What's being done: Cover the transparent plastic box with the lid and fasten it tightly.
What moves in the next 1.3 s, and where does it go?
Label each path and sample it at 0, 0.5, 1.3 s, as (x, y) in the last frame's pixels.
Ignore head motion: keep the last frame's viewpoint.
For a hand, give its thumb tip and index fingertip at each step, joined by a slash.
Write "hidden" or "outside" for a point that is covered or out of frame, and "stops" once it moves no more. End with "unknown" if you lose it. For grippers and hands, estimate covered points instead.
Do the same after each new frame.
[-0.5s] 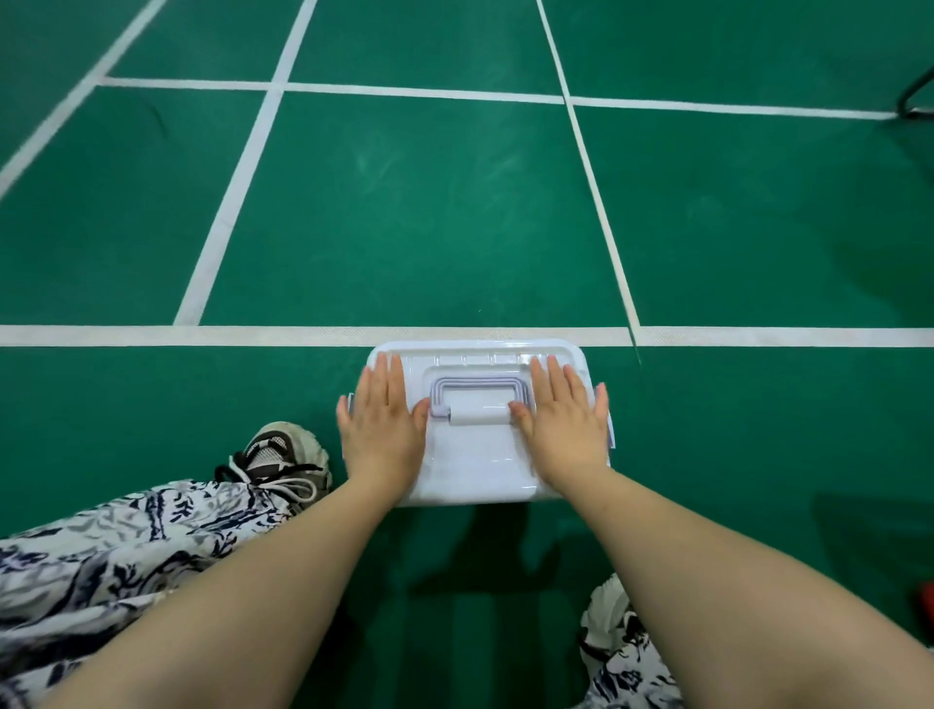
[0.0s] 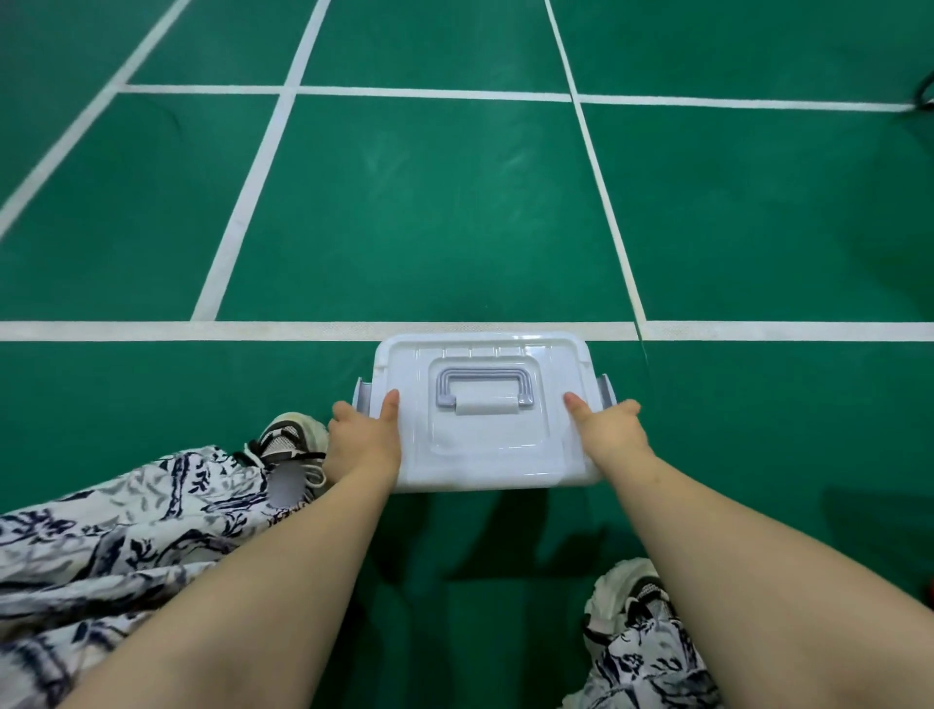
left hand: (387, 389)/(348, 418) (385, 388)/(368, 421) (382, 387)/(372, 416)
right hand: (571, 392)/(616, 417) (570, 392)/(584, 408) (579, 388)/(583, 408)

